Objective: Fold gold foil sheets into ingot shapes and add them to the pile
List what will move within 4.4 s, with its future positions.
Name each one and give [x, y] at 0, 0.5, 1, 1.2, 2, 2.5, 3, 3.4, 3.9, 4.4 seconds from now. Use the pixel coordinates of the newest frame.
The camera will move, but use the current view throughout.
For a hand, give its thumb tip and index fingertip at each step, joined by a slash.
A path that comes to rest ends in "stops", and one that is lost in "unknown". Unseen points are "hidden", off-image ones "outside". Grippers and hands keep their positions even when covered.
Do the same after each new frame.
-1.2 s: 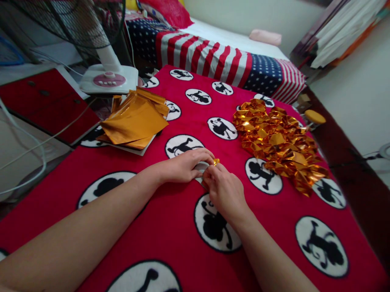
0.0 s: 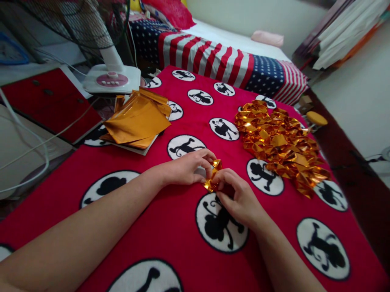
folded gold foil sheet: [211, 177] [211, 174] [212, 169] [212, 169] [212, 169] [212, 168] [212, 168] stops
right hand: [220, 191]/[213, 186] [214, 188]/[211, 188] [213, 180]/[211, 183] [212, 179]/[212, 181] [214, 179]/[212, 180] [213, 179]/[213, 181] [214, 179]/[213, 181] [219, 181]/[222, 182] stops

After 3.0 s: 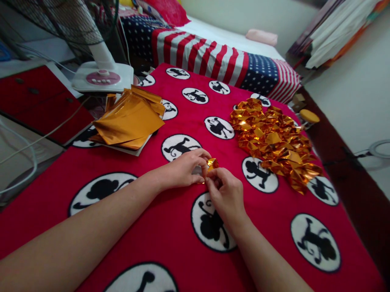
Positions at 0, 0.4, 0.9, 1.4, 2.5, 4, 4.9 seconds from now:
folded gold foil sheet: [208, 168] [210, 171] [210, 171] [210, 170] [201, 179] [202, 180] [205, 176]
left hand: [204, 179]/[206, 178] [205, 179]/[206, 179] [204, 179]/[210, 177] [204, 179]/[209, 179] [198, 158]/[203, 160] [195, 187]/[204, 188] [203, 188]/[204, 188]
right hand: [210, 179]/[208, 181] [215, 181]/[218, 182] [213, 180]/[213, 184] [214, 181]/[216, 183] [217, 173]/[200, 167] [209, 190]/[204, 189] [210, 189]/[206, 191]

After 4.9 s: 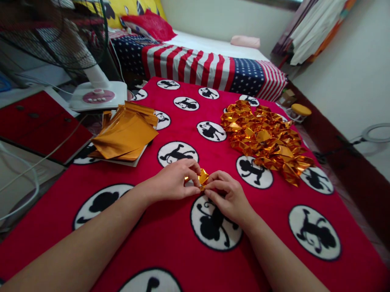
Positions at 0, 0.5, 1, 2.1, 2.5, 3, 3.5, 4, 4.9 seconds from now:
right hand: [207, 191]/[203, 193] [207, 193]/[206, 194] [208, 191]/[211, 196] [208, 191]/[209, 196] [209, 193]/[210, 196] [212, 193]/[212, 198] [217, 193]/[214, 194] [211, 190]/[209, 192] [209, 190]/[205, 192]

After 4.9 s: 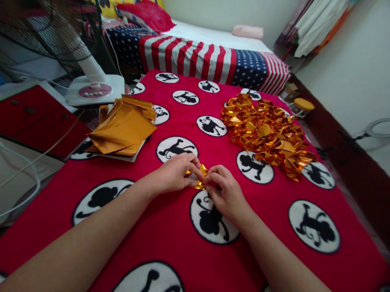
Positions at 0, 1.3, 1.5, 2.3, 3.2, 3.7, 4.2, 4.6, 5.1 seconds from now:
folded gold foil sheet: [200, 178] [196, 176] [201, 171] [201, 170] [201, 168] [201, 168] [201, 167] [203, 164] [203, 152]
left hand: [197, 184]/[206, 181] [191, 168]/[197, 175] [187, 174]/[196, 178] [193, 178]/[196, 178] [194, 166]/[193, 167] [194, 167]/[193, 168] [196, 168]/[193, 165] [198, 165]/[195, 165] [207, 153]/[208, 153]
right hand: [208, 185]/[204, 187] [209, 183]/[205, 184] [216, 176]/[211, 179] [212, 177]/[209, 179] [213, 171]/[212, 176] [212, 168]/[214, 175] [212, 169]/[213, 173] [212, 165]/[213, 168] [212, 153]/[210, 154]

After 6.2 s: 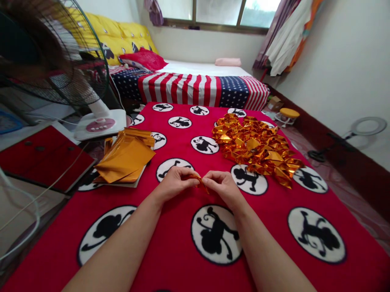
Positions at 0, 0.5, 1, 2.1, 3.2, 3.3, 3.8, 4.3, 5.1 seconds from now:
folded gold foil sheet: [200, 180] [197, 181] [195, 177] [201, 175] [200, 175] [198, 176] [202, 176] [202, 173] [203, 170]
left hand: [200, 182]/[201, 181] [201, 179]/[200, 179] [201, 174]/[199, 175] [199, 175]/[198, 174] [203, 176]/[197, 182] [205, 180]/[197, 185] [200, 174]/[203, 189] [200, 173]/[196, 188] [197, 170]/[189, 186]
right hand: [203, 180]/[204, 186] [201, 178]/[202, 185] [202, 178]/[200, 182] [208, 174]/[209, 178] [208, 174]/[207, 179] [208, 173]/[207, 178] [208, 173]/[208, 178] [207, 172]/[206, 175] [212, 170]/[211, 183]

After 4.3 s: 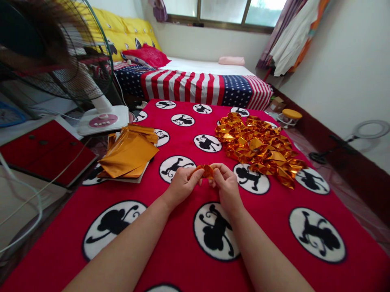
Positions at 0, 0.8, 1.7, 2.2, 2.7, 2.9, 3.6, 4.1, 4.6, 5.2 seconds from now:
left hand: [204, 171]/[199, 186] [200, 168]/[192, 183] [207, 178]/[210, 168] [204, 172]/[205, 170] [202, 170]/[203, 166] stops
right hand: [211, 170]/[209, 172] [216, 168]/[214, 181] [217, 168]/[216, 180] [210, 170]/[207, 170] [209, 170]/[206, 172] [209, 170]/[205, 172] stops

